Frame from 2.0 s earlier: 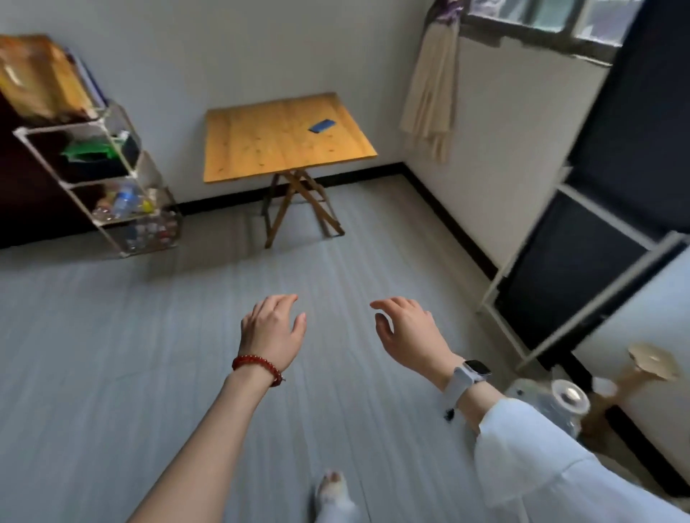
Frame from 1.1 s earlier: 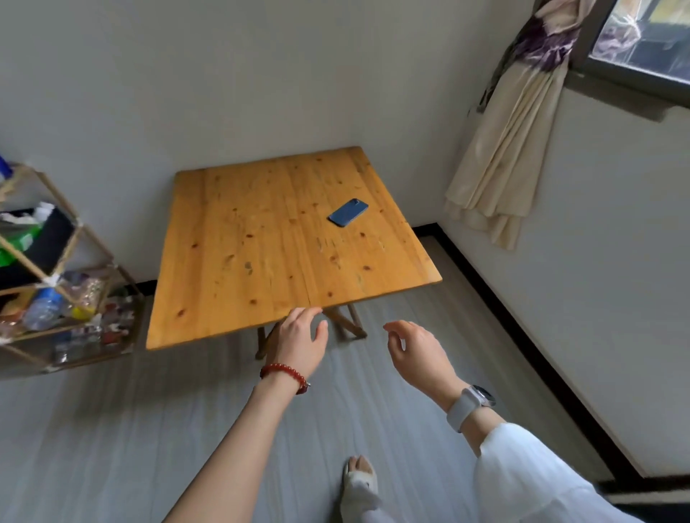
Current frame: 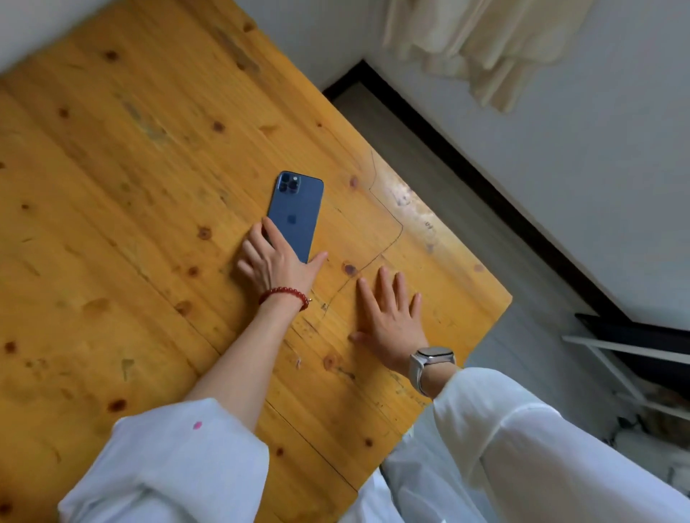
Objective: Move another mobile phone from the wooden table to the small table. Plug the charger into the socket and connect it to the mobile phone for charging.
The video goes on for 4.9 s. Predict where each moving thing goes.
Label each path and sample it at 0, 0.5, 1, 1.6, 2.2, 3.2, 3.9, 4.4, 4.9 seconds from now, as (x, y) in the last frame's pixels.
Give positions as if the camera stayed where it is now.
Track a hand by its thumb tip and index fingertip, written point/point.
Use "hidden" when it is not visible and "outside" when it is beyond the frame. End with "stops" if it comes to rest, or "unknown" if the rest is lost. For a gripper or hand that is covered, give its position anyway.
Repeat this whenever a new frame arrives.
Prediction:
blue smartphone: (293, 216) (323, 243) (681, 446) outside outside outside outside outside outside
left hand: (323, 251)/(264, 221) (335, 273)/(290, 244) (642, 484)/(631, 409) outside outside outside outside outside outside
right hand: (351, 333)/(363, 274) (381, 315)/(379, 281) (682, 454)/(657, 440) outside outside outside outside outside outside

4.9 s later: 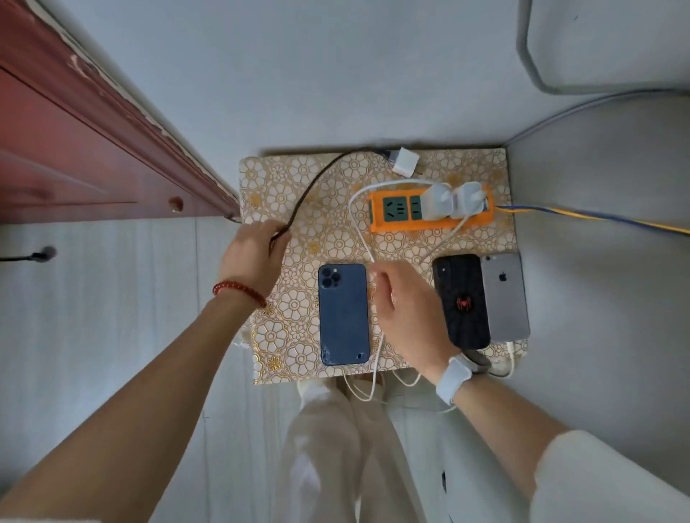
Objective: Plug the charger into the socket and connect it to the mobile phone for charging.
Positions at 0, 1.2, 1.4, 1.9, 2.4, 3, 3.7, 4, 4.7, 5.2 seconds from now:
white charger plug: (405, 163) (388, 175) (412, 159) (420, 193) (407, 203) stops
black braided charging cable: (293, 213) (327, 245) (320, 223) (324, 223) (307, 226) (299, 228) (282, 286) (336, 301) (205, 362) (394, 402)
left hand: (283, 228)/(281, 224) (301, 243)/(315, 234) (289, 229)/(292, 224) (295, 230)/(298, 225) (278, 231)/(282, 225) (269, 230)/(272, 225) (290, 252)/(303, 258) (280, 353)/(286, 312) (182, 377)/(201, 351) (386, 465)/(356, 422)
right hand: (382, 272)/(371, 265) (383, 193)/(385, 196) (420, 164)/(415, 170) (426, 166)/(430, 190) (415, 195)/(418, 188) (418, 204)/(426, 200) (290, 387)/(274, 345) (331, 337)/(315, 346) (337, 457)/(318, 482) (410, 484)/(397, 516)

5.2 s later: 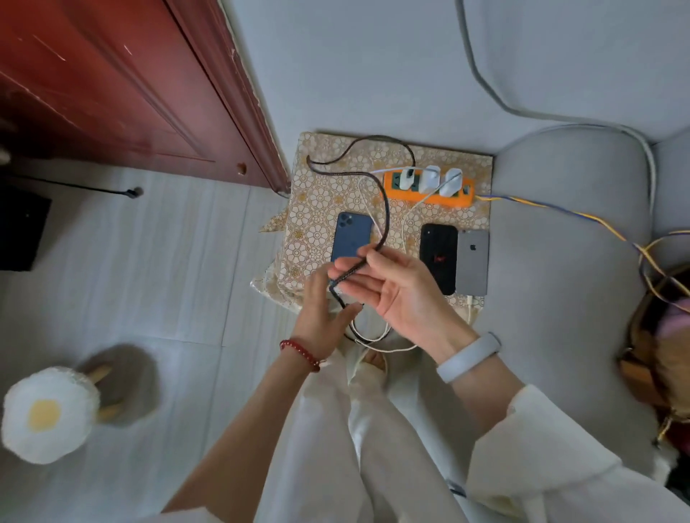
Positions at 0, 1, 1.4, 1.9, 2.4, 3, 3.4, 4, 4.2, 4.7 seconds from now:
black braided charging cable: (367, 257) (251, 348) (275, 311) (213, 392) (269, 307) (229, 292) (233, 293) (237, 290) (240, 290) (257, 269)
left hand: (356, 301)/(343, 278) (257, 347)/(248, 358) (301, 372)/(319, 360) (268, 385)/(278, 388) (286, 339)/(300, 333) (279, 339)/(290, 335) (297, 315)/(297, 312) (274, 321)/(286, 314) (282, 322)/(275, 315) (317, 266)/(318, 260)
right hand: (362, 254)/(352, 253) (326, 366)/(320, 376) (337, 327)/(318, 345) (314, 337)/(307, 347) (333, 328)/(330, 339) (311, 323)/(297, 325) (305, 344)/(291, 348) (356, 320)/(345, 314) (353, 321)/(341, 336) (345, 300)/(341, 305)

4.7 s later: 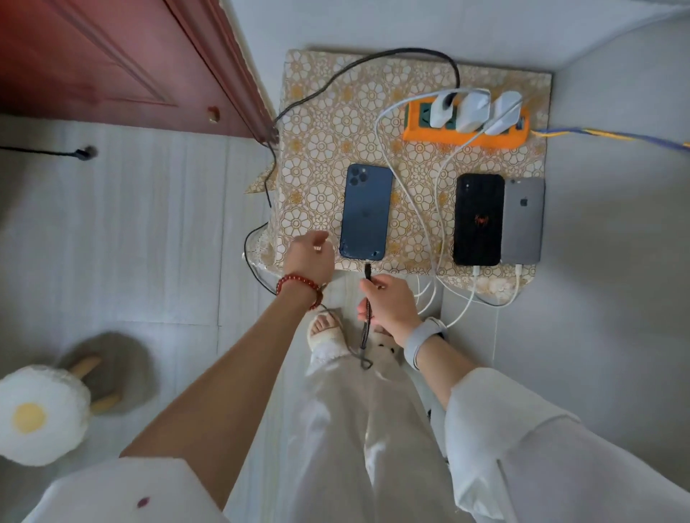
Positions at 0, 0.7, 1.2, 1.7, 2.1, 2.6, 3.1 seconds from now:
blue smartphone: (367, 212) (367, 212) (367, 212) (370, 206) (380, 205) (376, 223) (378, 225)
black braided charging cable: (247, 248) (262, 238) (262, 238) (264, 232) stops
left hand: (327, 242)/(326, 232) (360, 240)/(339, 218) (357, 240)/(340, 220) (358, 223)/(345, 217) (365, 224)/(367, 231) (362, 240)/(357, 230) (362, 251)/(352, 219)
right hand: (365, 282)/(360, 288) (355, 281)/(351, 291) (357, 279)/(350, 286) (361, 271)/(355, 286) (380, 261)/(372, 283) (402, 282)/(386, 289) (402, 264)/(399, 255)

